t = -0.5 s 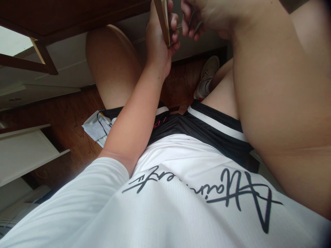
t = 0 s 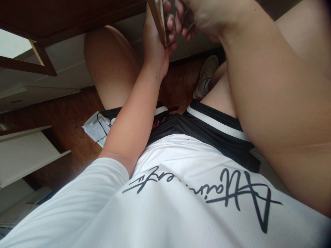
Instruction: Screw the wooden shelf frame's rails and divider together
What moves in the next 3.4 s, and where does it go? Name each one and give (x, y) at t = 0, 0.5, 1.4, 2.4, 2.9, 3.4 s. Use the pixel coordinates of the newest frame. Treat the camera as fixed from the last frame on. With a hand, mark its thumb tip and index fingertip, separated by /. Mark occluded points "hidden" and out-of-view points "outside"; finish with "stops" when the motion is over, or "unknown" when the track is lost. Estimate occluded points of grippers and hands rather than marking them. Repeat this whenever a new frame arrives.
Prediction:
small metal hex key: (189, 27) (188, 29) (190, 23) (190, 26) (180, 25) (177, 26)
right hand: (178, 1)/(182, 18) outside/(181, 15) (178, 2)/(181, 18) (178, 1)/(183, 18) (179, 4)/(182, 17) (184, 8)/(179, 16)

